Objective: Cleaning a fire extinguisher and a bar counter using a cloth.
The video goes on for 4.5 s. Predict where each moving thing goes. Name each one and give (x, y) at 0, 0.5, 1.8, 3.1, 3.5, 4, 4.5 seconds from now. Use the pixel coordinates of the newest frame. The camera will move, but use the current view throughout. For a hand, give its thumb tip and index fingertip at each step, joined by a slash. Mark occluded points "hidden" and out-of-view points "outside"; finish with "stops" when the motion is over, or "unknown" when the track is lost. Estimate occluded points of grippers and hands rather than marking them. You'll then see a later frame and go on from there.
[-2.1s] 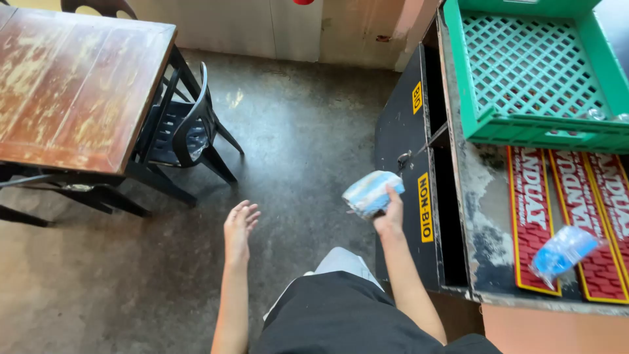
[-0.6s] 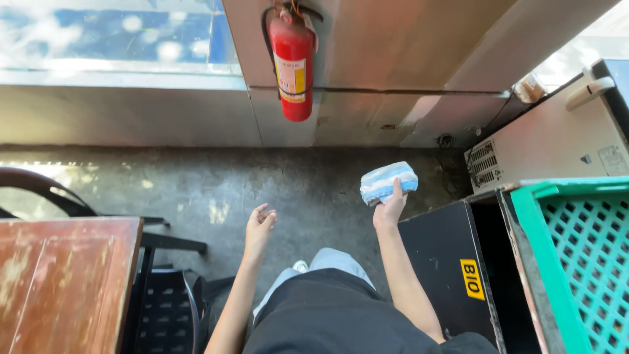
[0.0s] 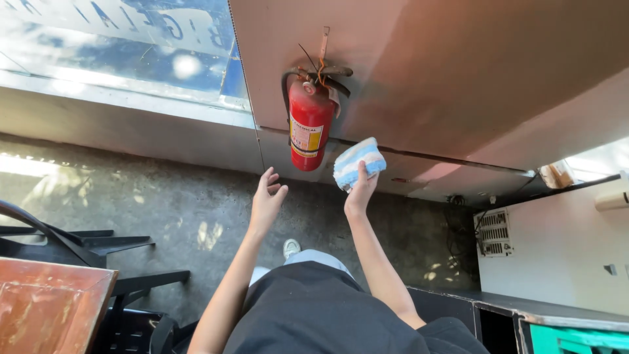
blue and white striped cloth: (358, 163) (345, 115) (301, 92) (323, 87) (319, 64) (318, 77) (343, 96)
left hand: (286, 189)/(272, 170) (282, 117)/(268, 99) (291, 78)/(287, 58) (320, 88)/(315, 58) (320, 99)/(312, 63) (314, 79)/(323, 52) (312, 71)/(315, 56)
right hand: (361, 161)/(374, 157) (338, 115)/(357, 109) (296, 99)/(306, 88) (317, 90)/(328, 78) (316, 69)/(331, 59) (313, 91)/(324, 66) (344, 98)/(350, 78)

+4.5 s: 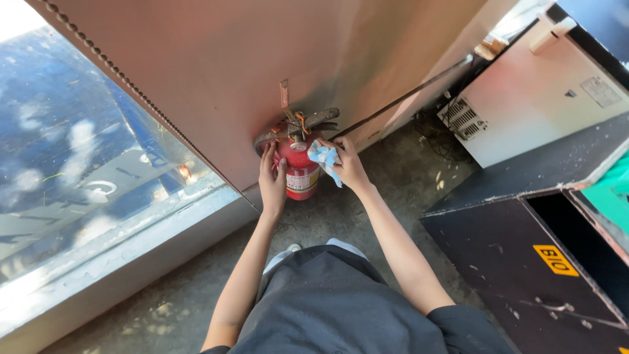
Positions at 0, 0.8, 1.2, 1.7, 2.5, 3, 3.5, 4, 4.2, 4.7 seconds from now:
blue and white striped cloth: (324, 157) (325, 170) (346, 126) (299, 127) (297, 133) (272, 162) (263, 152) (293, 172) (301, 204) (330, 144)
left hand: (283, 158)/(274, 142) (304, 169)/(261, 154) (303, 172)/(253, 155) (297, 169)/(244, 153) (293, 171)/(242, 158) (286, 183)/(249, 166) (264, 186)/(246, 168) (264, 191)/(250, 170) (266, 184)/(253, 169) (324, 162)/(282, 148)
right hand: (325, 157)/(320, 139) (324, 160)/(323, 158) (342, 119)/(353, 109) (302, 135)/(300, 117) (298, 139)/(297, 121) (277, 179)/(271, 152) (264, 154)/(262, 145) (269, 173)/(270, 173) (292, 211)/(291, 198) (325, 140)/(335, 127)

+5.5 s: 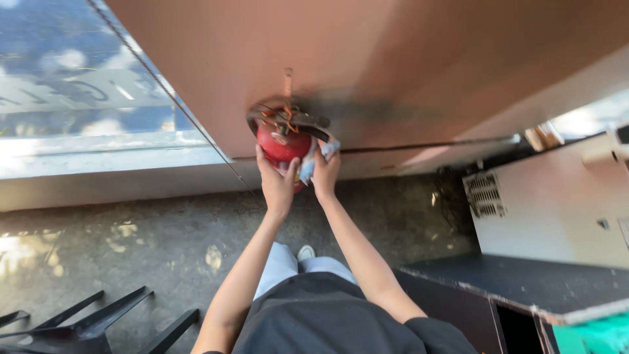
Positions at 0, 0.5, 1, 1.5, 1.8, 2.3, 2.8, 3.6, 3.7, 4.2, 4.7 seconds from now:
blue and white striped cloth: (314, 159) (322, 186) (322, 205) (281, 266) (273, 304) outside outside outside outside outside outside
left hand: (298, 158)/(255, 144) (301, 192)/(261, 168) (296, 210)/(262, 183) (254, 264)/(238, 254) (253, 297)/(252, 289) outside outside outside outside outside outside
right hand: (313, 145)/(320, 139) (315, 168)/(322, 160) (322, 195)/(324, 190) (275, 262)/(286, 246) (268, 300)/(267, 286) outside outside outside outside outside outside

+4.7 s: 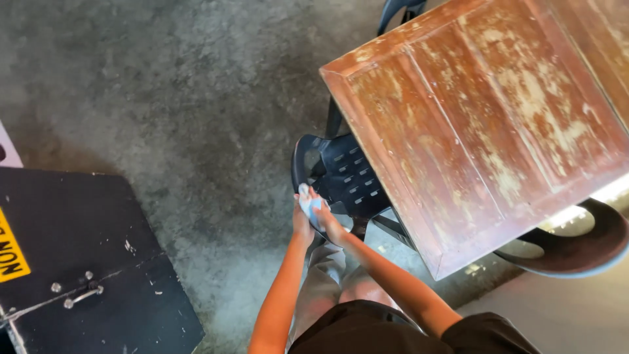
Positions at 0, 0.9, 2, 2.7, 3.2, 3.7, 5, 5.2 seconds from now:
blue and white striped cloth: (311, 206) (314, 217) (320, 145) (306, 134) (298, 136) (274, 180) outside outside
left hand: (297, 193)/(309, 188) (283, 181)/(279, 181) (313, 163)/(301, 142) (311, 171)/(293, 162) (308, 178)/(295, 163) (248, 186)/(259, 188) outside outside
right hand: (304, 199)/(308, 182) (314, 222)/(305, 204) (318, 138)/(320, 139) (303, 130)/(309, 124) (300, 135)/(308, 126) (281, 197)/(278, 193) outside outside

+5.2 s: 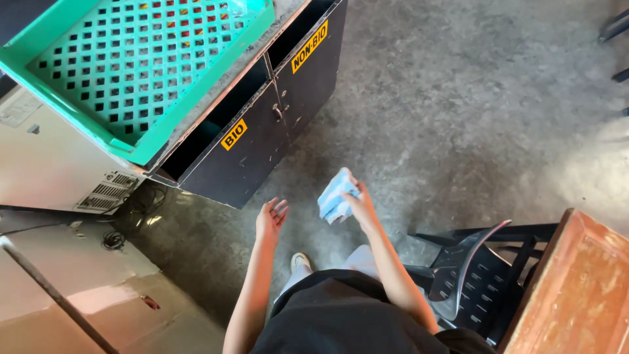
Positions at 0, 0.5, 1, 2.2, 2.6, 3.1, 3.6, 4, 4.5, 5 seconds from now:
blue and white striped cloth: (338, 196) (362, 144) (378, 96) outside outside outside outside outside outside outside
clear plastic packet with blue contents: hidden hidden hidden outside outside outside (238, 25) (252, 46) stops
left hand: (270, 202)/(276, 198) (335, 157)/(338, 157) (356, 106)/(351, 107) outside outside outside outside outside outside outside
right hand: (342, 193)/(348, 184) (362, 140)/(362, 129) (380, 88)/(377, 84) outside outside outside outside outside outside outside

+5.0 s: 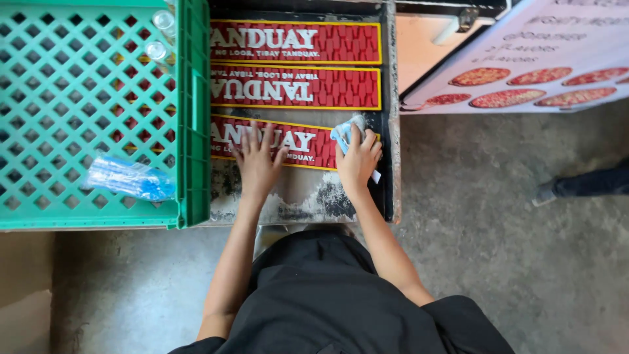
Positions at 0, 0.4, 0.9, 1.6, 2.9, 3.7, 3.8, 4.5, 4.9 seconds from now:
blue and white striped cloth: (347, 136) (330, 139) (333, 125) (296, 126) (305, 167) (341, 148) (340, 149) (346, 138) (279, 150)
left hand: (288, 149)/(272, 123) (292, 150)/(273, 123) (289, 149)/(275, 125) (264, 141)/(258, 124) (280, 162)/(258, 126) (306, 165)/(292, 132) (309, 162)/(293, 129) (269, 159)/(257, 140) (257, 166)/(252, 146)
right hand: (337, 141)/(353, 125) (322, 152)/(328, 133) (326, 135)/(335, 116) (299, 141)/(294, 114) (302, 181)/(292, 161) (328, 159)/(334, 137) (337, 159)/(339, 139) (341, 147)/(349, 124) (271, 160)/(269, 139)

